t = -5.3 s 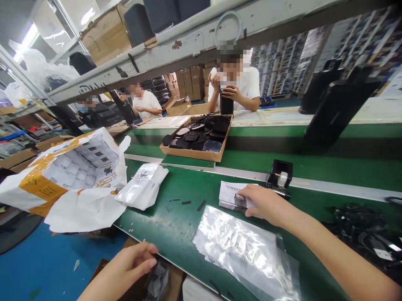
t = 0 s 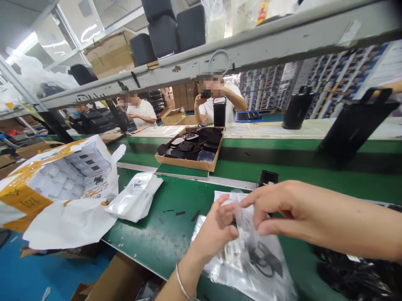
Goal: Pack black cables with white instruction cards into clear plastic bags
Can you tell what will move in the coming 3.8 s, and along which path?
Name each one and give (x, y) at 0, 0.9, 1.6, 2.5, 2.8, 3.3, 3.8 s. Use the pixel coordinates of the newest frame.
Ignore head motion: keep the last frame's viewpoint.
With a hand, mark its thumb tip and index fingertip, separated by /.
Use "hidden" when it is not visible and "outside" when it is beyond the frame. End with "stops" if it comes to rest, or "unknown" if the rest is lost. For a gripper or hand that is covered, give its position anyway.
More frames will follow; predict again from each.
white instruction card: (259, 249) (248, 247) (244, 243) (246, 239) (244, 240) (182, 269) hidden
clear plastic bag: (258, 249) (246, 253) (246, 247) (246, 240) (244, 240) (181, 271) hidden
coiled black cable: (265, 259) (250, 255) (244, 250) (246, 246) (245, 249) (177, 283) hidden
left hand: (239, 231)/(232, 198) (227, 208)/(229, 205) (237, 219)/(233, 229) (236, 223)/(233, 233) (238, 228)/(237, 237) (180, 238)/(170, 248) (173, 229)/(179, 230)

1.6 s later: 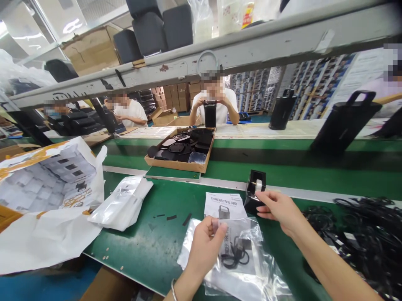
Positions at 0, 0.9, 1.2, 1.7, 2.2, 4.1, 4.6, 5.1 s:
white instruction card: (235, 247) (237, 242) (235, 243) (171, 280) hidden hidden hidden hidden
clear plastic bag: (237, 251) (237, 243) (235, 243) (170, 282) hidden hidden hidden hidden
coiled black cable: (236, 254) (237, 250) (236, 253) (166, 297) hidden hidden hidden hidden
white instruction card: (225, 207) (225, 207) (225, 207) (225, 207) (221, 210) hidden hidden (252, 275)
clear plastic bag: hidden hidden hidden (228, 263) (228, 263) (219, 258) (221, 254) (224, 252)
left hand: (227, 222)/(224, 232) (226, 226)/(224, 237) (229, 231)/(228, 241) (170, 247)/(159, 258) (162, 237)/(169, 237) (226, 256)/(232, 266) (235, 273)/(236, 268) (237, 265)/(242, 271)
right hand: (256, 191)/(257, 198) (246, 240)/(251, 231) (240, 230)/(248, 232) (236, 230)/(234, 226) (231, 213)/(224, 219) unknown

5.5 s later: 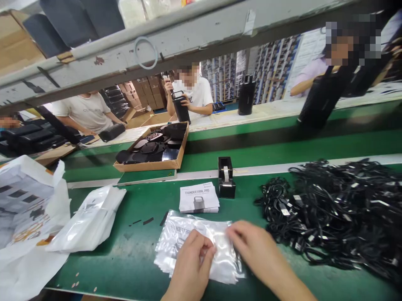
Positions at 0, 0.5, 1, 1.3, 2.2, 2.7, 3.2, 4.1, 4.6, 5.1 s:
white instruction card: (196, 238) (186, 244) (186, 242) (186, 244) (197, 249) (208, 241) (208, 231) (204, 226) (194, 236) outside
clear plastic bag: (201, 246) (201, 249) (197, 248) (194, 249) (195, 253) (208, 245) (209, 236) (205, 231) (195, 241) outside
coiled black cable: hidden (252, 207) (220, 246) (213, 247) (182, 251) (195, 244) (196, 244) (196, 240) (191, 255) hidden
left hand: (212, 246)/(214, 255) (208, 245)/(211, 253) (209, 244)/(211, 252) (204, 233)/(206, 243) (193, 223)/(192, 229) (183, 213)/(187, 202) (194, 211)/(196, 221) (191, 212)/(195, 219) (178, 221)/(180, 230) outside
right hand: (233, 227)/(233, 237) (249, 221)/(250, 224) (229, 249)/(217, 248) (211, 236)/(209, 251) (229, 226)/(218, 198) (226, 214)/(219, 222) (225, 178)/(229, 187) (215, 214)/(222, 230) (207, 229)/(222, 241) (200, 208)/(194, 206)

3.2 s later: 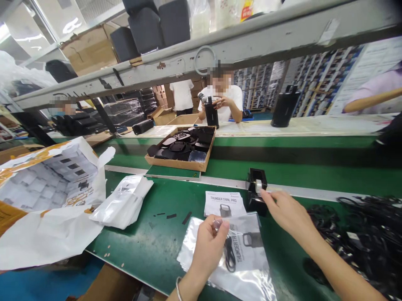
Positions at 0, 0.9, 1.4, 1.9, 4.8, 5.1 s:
white instruction card: (242, 243) (235, 237) (223, 244) outside hidden hidden
clear plastic bag: (242, 249) (236, 242) (223, 250) outside hidden hidden
coiled black cable: (229, 253) (227, 249) (221, 263) hidden hidden hidden
white instruction card: (224, 205) (224, 205) (224, 205) (222, 206) (247, 270) (212, 248)
clear plastic bag: hidden hidden hidden (225, 261) (223, 253) (221, 255)
left hand: (229, 219)/(227, 230) (224, 219)/(226, 227) (212, 225)/(211, 234) outside/(129, 292) (238, 268)/(243, 275) (247, 267)/(251, 276)
right hand: (262, 192)/(264, 203) (251, 228)/(256, 248) (236, 241)/(253, 258) (228, 216)/(221, 213) (260, 282)/outside (249, 262)/(254, 273)

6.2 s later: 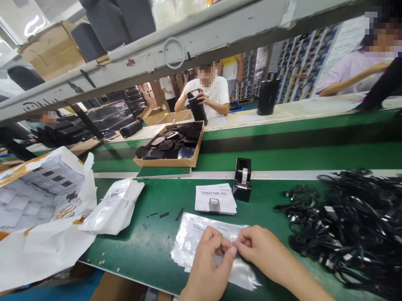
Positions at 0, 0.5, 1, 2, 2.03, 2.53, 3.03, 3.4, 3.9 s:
white instruction card: (204, 238) (208, 242) (205, 238) (218, 234) (218, 234) (221, 230) stops
clear plastic bag: (214, 249) (211, 250) (203, 239) (216, 242) (216, 242) (222, 237) stops
coiled black cable: (248, 235) (232, 238) (209, 242) (213, 246) (213, 246) (223, 248) (219, 247) (221, 249) (222, 249)
left hand: (231, 247)/(234, 254) (220, 229)/(224, 238) (192, 221)/(201, 190) (201, 213)/(206, 214) (197, 211)/(205, 212) (211, 216)/(211, 223) (208, 215)/(208, 220) stops
right hand: (239, 242)/(246, 255) (225, 231)/(218, 235) (203, 217)/(215, 226) (232, 216)/(223, 215) (234, 215)/(224, 215) (248, 190)/(248, 188) unknown

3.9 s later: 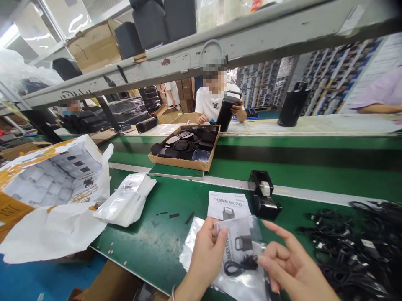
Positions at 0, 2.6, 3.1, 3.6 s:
white instruction card: (228, 207) hidden hidden (229, 258)
left hand: (229, 225)/(227, 229) (243, 265)/(249, 279) (245, 278)/(249, 281) (259, 278)/(266, 287)

